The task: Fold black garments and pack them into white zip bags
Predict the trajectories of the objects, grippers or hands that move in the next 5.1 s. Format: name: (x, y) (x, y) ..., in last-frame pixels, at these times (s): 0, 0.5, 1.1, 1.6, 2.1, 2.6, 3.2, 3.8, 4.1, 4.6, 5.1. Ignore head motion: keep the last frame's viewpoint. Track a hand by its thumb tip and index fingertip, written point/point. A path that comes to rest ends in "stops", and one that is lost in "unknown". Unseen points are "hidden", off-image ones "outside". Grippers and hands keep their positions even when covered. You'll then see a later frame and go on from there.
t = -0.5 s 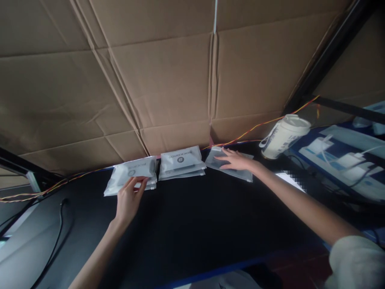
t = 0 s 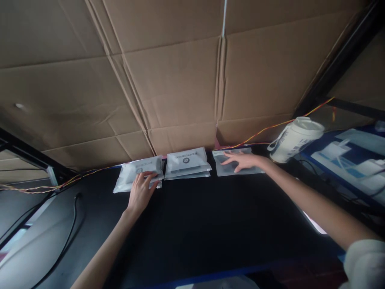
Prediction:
white zip bag with logo: (140, 173) (135, 173) (220, 223) (242, 220) (231, 230) (228, 232) (255, 220) (261, 216) (271, 210) stops
black garment: hidden hidden hidden hidden hidden hidden (196, 221) (197, 213) (212, 210) (194, 215) (195, 217)
left hand: (158, 181)/(157, 175) (131, 176)/(130, 173) (226, 250)/(233, 248) (198, 233)/(202, 232) (182, 212)/(184, 204) (198, 224)/(195, 228) (187, 214)/(180, 207) (218, 233)/(208, 215) (226, 224)/(227, 221) (165, 233)/(159, 230) (217, 226)/(209, 207)
right hand: (235, 172)/(221, 165) (227, 177)/(221, 171) (241, 246)/(234, 247) (277, 235)/(271, 236) (255, 279)/(251, 276) (226, 198)/(227, 207) (264, 197)/(262, 200) (238, 204)/(239, 187) unknown

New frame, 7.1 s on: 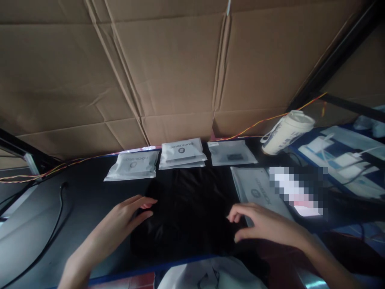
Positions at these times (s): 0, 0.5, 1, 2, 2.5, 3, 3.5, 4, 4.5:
black garment: (188, 213) (196, 211) (197, 210) (192, 208) (194, 212) (186, 218) (188, 217) (190, 219) (193, 219)
left hand: (152, 212)/(158, 203) (193, 197)/(189, 179) (189, 196)/(185, 177) (202, 241)/(201, 203) (174, 219)/(172, 199) (136, 216)/(133, 221) (136, 217)/(132, 211) (143, 231)/(134, 223) (142, 233)/(136, 221)
right hand: (235, 233)/(232, 222) (205, 187)/(210, 171) (207, 187)/(210, 170) (208, 242)/(208, 198) (213, 232)/(207, 201) (150, 194)/(146, 187) (150, 187)/(151, 185) (150, 181)/(152, 178) (160, 188)/(153, 173)

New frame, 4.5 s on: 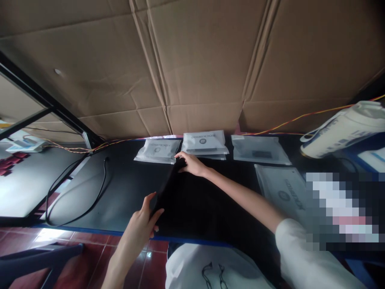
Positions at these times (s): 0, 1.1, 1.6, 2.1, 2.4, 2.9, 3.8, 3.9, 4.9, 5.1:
black garment: (208, 206) (206, 205) (206, 204) (206, 202) (206, 202) (203, 199) (207, 182) (206, 182) (204, 181) (205, 185)
left hand: (163, 207)/(158, 197) (164, 210)/(158, 196) (166, 212)/(157, 190) (164, 171)/(163, 171) (165, 175)/(163, 173) (180, 213)/(184, 196) (177, 164)/(174, 170) (176, 158)/(177, 166) (175, 166)/(171, 165) (172, 175)/(169, 174)
right hand: (179, 173)/(174, 158) (185, 170)/(183, 161) (184, 177)/(189, 168) (184, 212)/(183, 186) (185, 212)/(183, 186) (218, 239)/(210, 201) (251, 165)/(251, 169) (246, 162)/(246, 163) (230, 180)/(232, 169) (220, 188)/(227, 173)

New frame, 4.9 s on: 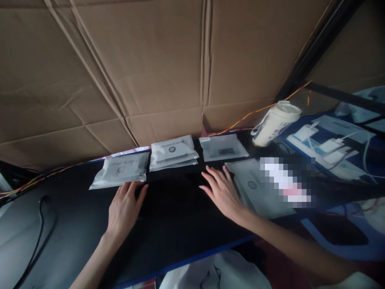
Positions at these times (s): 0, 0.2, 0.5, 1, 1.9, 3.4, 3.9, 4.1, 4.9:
black garment: (180, 194) (182, 197) (179, 199) (178, 201) (205, 187) (208, 193) (206, 189) stops
left hand: (145, 187)/(141, 186) (144, 197)/(141, 196) (137, 204)/(139, 198) (135, 216)/(138, 203) (211, 202)/(212, 198) (197, 199)/(203, 188) (208, 207)/(210, 200) (207, 215)/(207, 211) (213, 204)/(217, 192)
right hand: (205, 186)/(205, 173) (197, 196)/(201, 178) (199, 199)/(199, 180) (182, 206)/(185, 185) (215, 179)/(218, 177) (224, 188)/(233, 198) (223, 186)/(228, 189) (225, 186)/(227, 189) (233, 190)/(237, 190)

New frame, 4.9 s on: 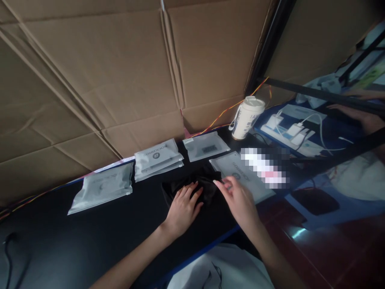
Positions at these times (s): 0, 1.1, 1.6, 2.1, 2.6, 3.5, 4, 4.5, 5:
black garment: (192, 188) (192, 189) (191, 190) (192, 190) (180, 199) (192, 188) (192, 188) (193, 188) (179, 198)
left hand: (201, 203)/(203, 190) (199, 200)/(203, 190) (189, 197)/(190, 193) (180, 186)/(176, 180) (145, 176)/(149, 174) (190, 204)/(194, 191) (195, 195)/(199, 189) (195, 198)/(201, 190) (173, 175)/(181, 176)
right hand: (216, 184)/(220, 184) (217, 191)/(222, 187) (212, 185)/(220, 182) (201, 201)/(213, 195) (173, 197)/(175, 195) (215, 189)/(221, 187) (215, 186)/(219, 190) (210, 181)/(215, 180) (188, 201)/(184, 197)

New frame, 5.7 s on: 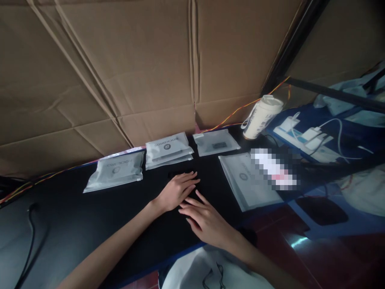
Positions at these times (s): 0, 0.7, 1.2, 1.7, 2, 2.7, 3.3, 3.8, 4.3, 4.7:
white zip bag with logo: (249, 180) (249, 180) (249, 180) (249, 180) (250, 178) (215, 193) (212, 194) (220, 203) stops
black garment: (185, 191) (188, 196) (187, 198) (188, 193) (188, 192) (213, 227) (215, 238) (214, 227) hidden hidden
left hand: (194, 188)/(202, 183) (182, 193)/(187, 176) (183, 200)/(189, 182) (185, 205)/(197, 183) (183, 206)/(197, 183) (212, 236)/(226, 227) (210, 238)/(226, 228) (198, 231)/(216, 211) unknown
right hand: (192, 219)/(179, 216) (190, 198)/(195, 191) (197, 189)/(191, 188) (221, 186)/(221, 183) (233, 181)/(230, 179) (213, 198)/(203, 204) (228, 212)/(215, 206) (236, 231)/(216, 219) (200, 210)/(191, 210) (201, 200)/(194, 197)

